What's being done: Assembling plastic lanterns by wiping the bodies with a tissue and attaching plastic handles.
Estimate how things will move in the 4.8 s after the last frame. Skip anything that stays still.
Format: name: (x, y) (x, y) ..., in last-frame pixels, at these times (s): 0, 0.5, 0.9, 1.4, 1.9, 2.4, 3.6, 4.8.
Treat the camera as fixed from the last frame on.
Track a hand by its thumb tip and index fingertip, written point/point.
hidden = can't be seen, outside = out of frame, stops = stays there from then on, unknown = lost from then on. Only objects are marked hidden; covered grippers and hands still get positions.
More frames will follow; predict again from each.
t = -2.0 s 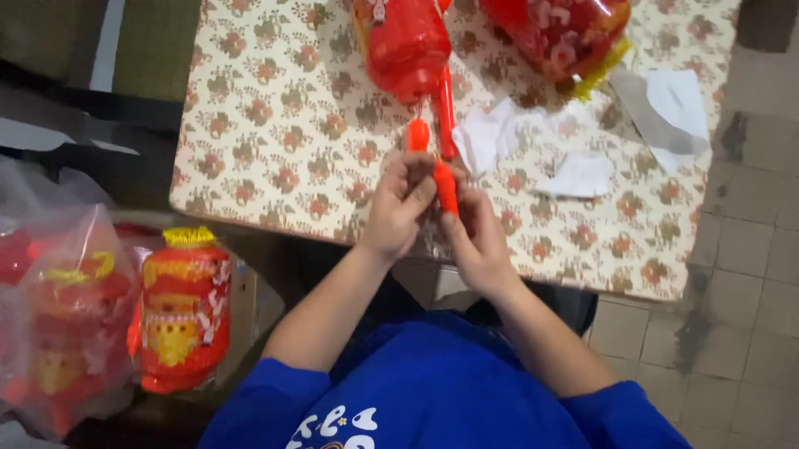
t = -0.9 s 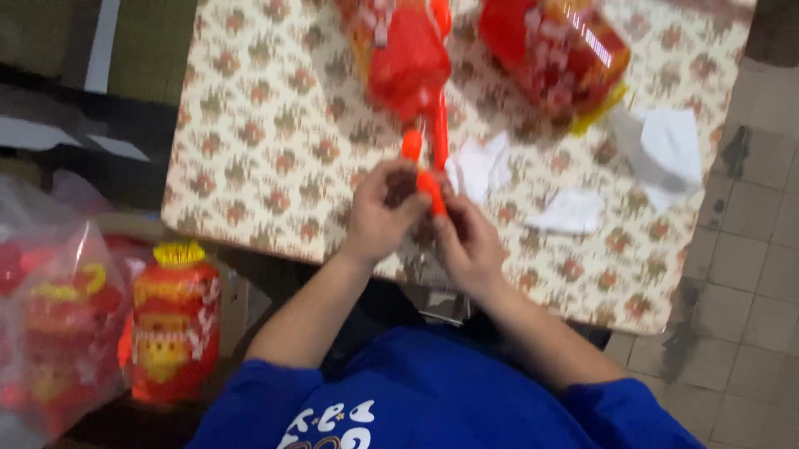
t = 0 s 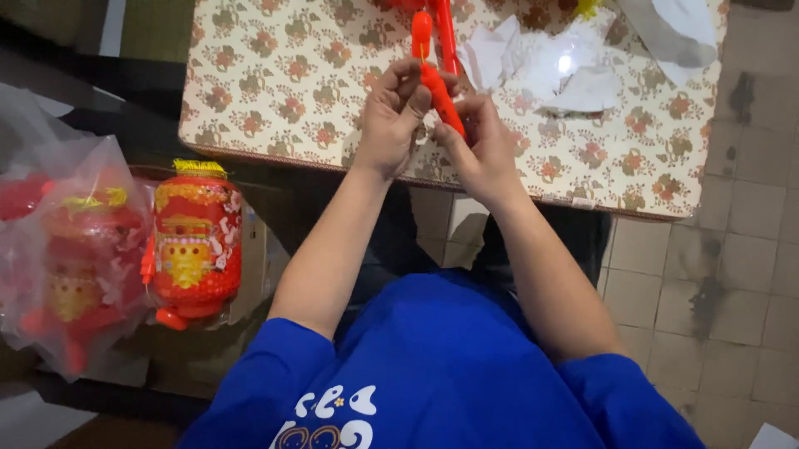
red printed plastic lantern: (406, 4) (406, 4) (406, 4) (406, 4) (406, 4) (396, 8) (350, 58) (393, 43)
red plastic handle tube: (449, 116) (444, 113) (450, 118) (450, 131) (450, 128) (460, 147) (484, 110) (478, 134)
small red handle cap: (429, 76) (427, 84) (435, 89) (431, 107) (426, 108) (428, 128) (467, 84) (454, 102)
round red ornament on cord: (422, 32) (417, 38) (425, 34) (416, 48) (419, 54) (414, 77) (430, 104) (459, 68)
left hand: (426, 90)/(430, 69) (428, 96)/(431, 76) (448, 104)/(441, 76) (433, 113)/(444, 98) (364, 61)/(389, 82) outside (366, 53)/(264, 22) (471, 116)/(470, 96)
right hand: (438, 124)/(452, 120) (448, 124)/(442, 132) (443, 134)/(444, 122) (457, 131)/(442, 147) (455, 138)/(446, 132) (451, 156)/(462, 142) (490, 107)/(496, 111) (486, 121)/(475, 119)

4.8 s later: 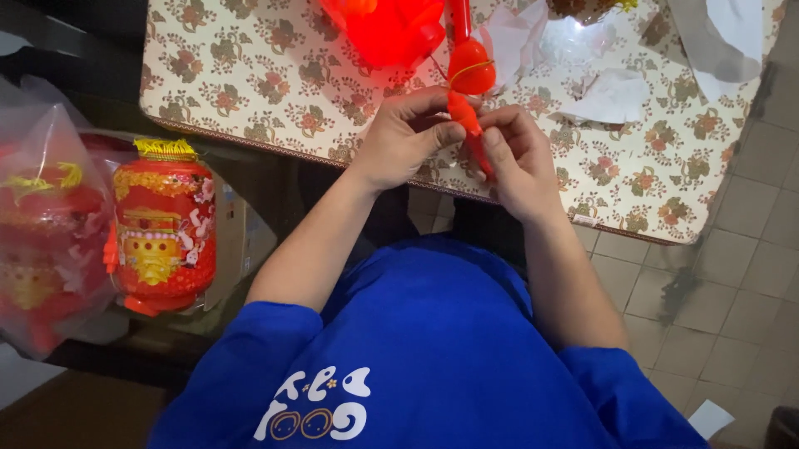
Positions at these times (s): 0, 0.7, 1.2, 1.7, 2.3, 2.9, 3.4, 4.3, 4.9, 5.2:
red plastic handle tube: (478, 147) (476, 142) (483, 137) (475, 130) (478, 128) (484, 131) (486, 131) (485, 130) (491, 142) (488, 138)
small red handle cap: (458, 106) (452, 102) (442, 100) (439, 104) (441, 104) (440, 101) (442, 106) (446, 109) (443, 133) (440, 122)
round red ornament on cord: (471, 67) (472, 68) (468, 70) (464, 73) (467, 71) (466, 68) (467, 71) (467, 76) (458, 90) (456, 86)
left hand: (473, 128)/(476, 104) (458, 120)/(468, 90) (448, 117)/(450, 85) (447, 118)/(449, 92) (449, 120)/(457, 94) (446, 112)/(450, 86) (450, 116)/(452, 89) (460, 122)/(453, 95) (465, 149)/(462, 118) (456, 134)/(450, 107)
right hand: (490, 132)/(479, 127) (488, 132)/(468, 127) (469, 138)/(474, 122) (481, 134)/(464, 126) (485, 134)/(468, 128) (477, 137)/(480, 107) (480, 134)/(483, 115) (484, 132)/(478, 124) (482, 144)/(483, 129) (474, 149)/(484, 116)

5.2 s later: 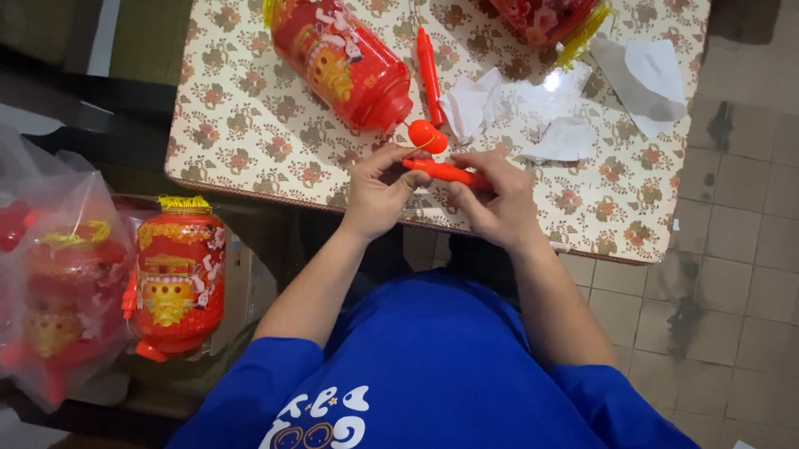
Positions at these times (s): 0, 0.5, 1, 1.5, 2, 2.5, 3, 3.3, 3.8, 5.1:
red plastic handle tube: (458, 176) (456, 172) (456, 168) (457, 166) (452, 163) (468, 165) (472, 159) (475, 161) (488, 154) (479, 160)
small red handle cap: (417, 165) (416, 159) (417, 158) (417, 157) (416, 153) (416, 154) (409, 152) (398, 154) (382, 158) (370, 162)
round red ornament on cord: (427, 136) (430, 133) (432, 132) (432, 132) (433, 133) (434, 135) (433, 136) (429, 142) (411, 152) (411, 152)
left hand: (431, 174)/(424, 153) (433, 169)/(423, 148) (435, 166)/(426, 150) (438, 165)/(430, 154) (441, 160)/(430, 152) (442, 159)/(431, 154) (433, 150)/(421, 168) (418, 158)/(411, 146) (416, 201)/(390, 134) (445, 154)/(463, 152)
right hand: (447, 185)/(453, 158) (452, 172)/(453, 162) (453, 171)/(458, 156) (450, 171)/(455, 153) (447, 172)/(452, 150) (451, 166)/(458, 149) (457, 158)/(468, 149) (463, 162)/(471, 150) (473, 158)/(483, 144) (505, 146)/(479, 160)

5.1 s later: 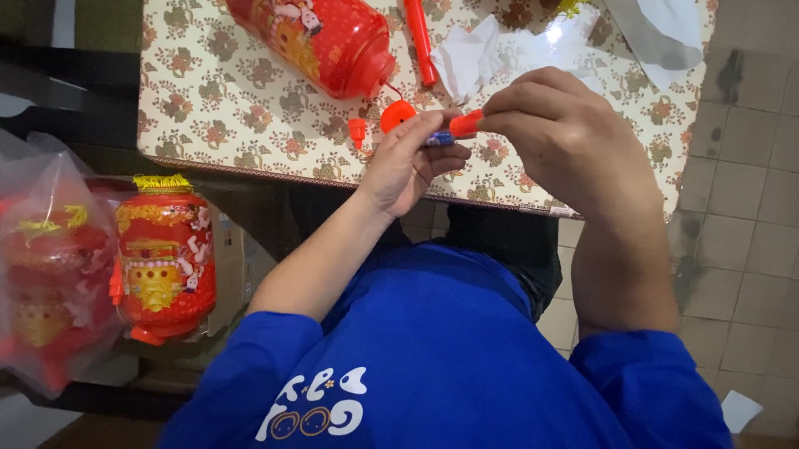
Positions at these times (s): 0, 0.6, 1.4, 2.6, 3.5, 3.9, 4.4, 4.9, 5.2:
red plastic handle tube: (474, 121) (495, 95) (478, 124) (478, 124) (478, 124) (478, 124) (462, 134) (447, 120) (453, 105)
blue and white battery: (438, 138) (422, 124) (424, 121) (485, 28) (488, 33) (483, 37) stops
blue and white battery: hidden (405, 139) (413, 133) hidden hidden (457, 41) stops
crumpled white tissue: (467, 59) (467, 59) (460, 54) (563, 26) (563, 26) (563, 26) (563, 26) (548, 67) (477, 95)
left hand: (438, 118)/(458, 114) (433, 122)/(434, 118) (442, 125)/(430, 112) (466, 49)/(502, 4) (472, 44)/outside (447, 101)/(446, 84) (445, 150)/(443, 125) (431, 145)/(420, 125) (437, 140)/(428, 134)
right hand: (503, 104)/(475, 121) (508, 112)/(492, 77) (447, 82)/(453, 65) (491, 42)/(477, 23) (494, 48)/(484, 22) (486, 120)/(491, 89) (464, 148)/(465, 126) (569, 26)/(562, 31) (508, 107)/(476, 116)

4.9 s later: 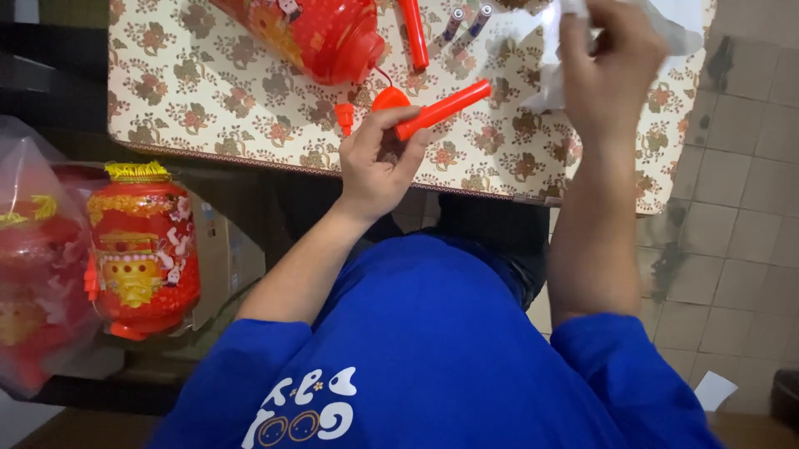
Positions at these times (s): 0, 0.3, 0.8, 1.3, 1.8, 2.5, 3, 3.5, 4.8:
red plastic handle tube: (444, 109) (451, 92) (467, 110) (466, 92) (452, 141) (431, 110) (441, 98) (454, 89) (466, 83)
crumpled white tissue: (556, 52) (484, 84) (508, 58) (463, 79) (455, 143) (467, 83) (490, 61) (498, 71) (482, 106)
left hand: (427, 135)/(416, 113) (434, 130)/(424, 123) (439, 143)/(435, 139) (446, 145)/(443, 124) (439, 112)/(441, 102) (402, 102)/(401, 84) (414, 119)/(403, 101) (431, 129)/(417, 125) (435, 134)/(426, 128)
right hand: (574, 8)/(565, 14) (508, 94)/(475, 104) (508, 90)/(493, 86) (469, 104)/(461, 114) (454, 133)/(438, 155) (472, 108)/(451, 125) (498, 87)/(480, 71) (477, 104)/(458, 115) (480, 114)/(456, 119)

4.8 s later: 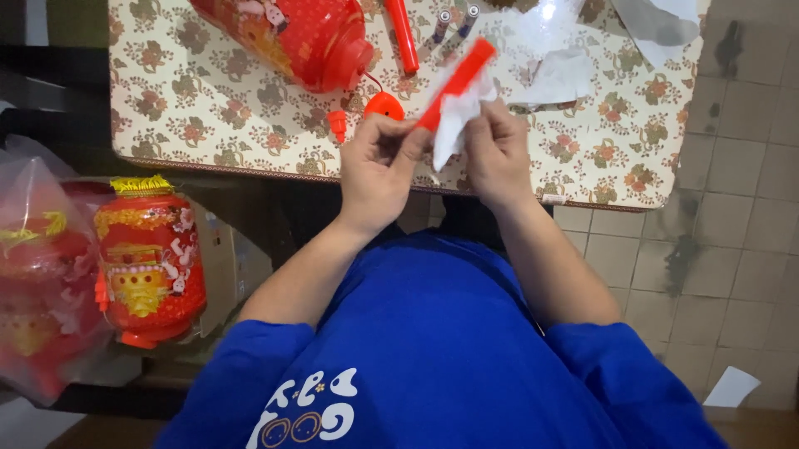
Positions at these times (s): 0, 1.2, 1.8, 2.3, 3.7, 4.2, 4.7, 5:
red plastic handle tube: (454, 85) (452, 137) (386, 97) (408, 113) (452, 137) (444, 131) stops
small red handle cap: (337, 123) (337, 123) hidden hidden (404, 100) (399, 97) (394, 97) (396, 103)
round red ornament on cord: (383, 109) (383, 109) (383, 109) (383, 109) (406, 65) (410, 55) (402, 61) (403, 64)
crumpled white tissue: (458, 110) (442, 163) (463, 106) (484, 82) stops
left hand: (424, 137)/(417, 131) (436, 126)/(452, 101) (355, 100)/(350, 84) (378, 121)/(376, 92) (412, 111)/(395, 80) (404, 108)/(391, 75) (401, 112)/(384, 80) (404, 116)/(386, 89)
right hand: (470, 114)/(447, 120) (457, 136)/(435, 149) (476, 115)/(469, 92) (425, 119)/(425, 97) (466, 159)/(465, 133) (464, 154)/(458, 133) (463, 150)/(452, 119) (465, 141)/(465, 126)

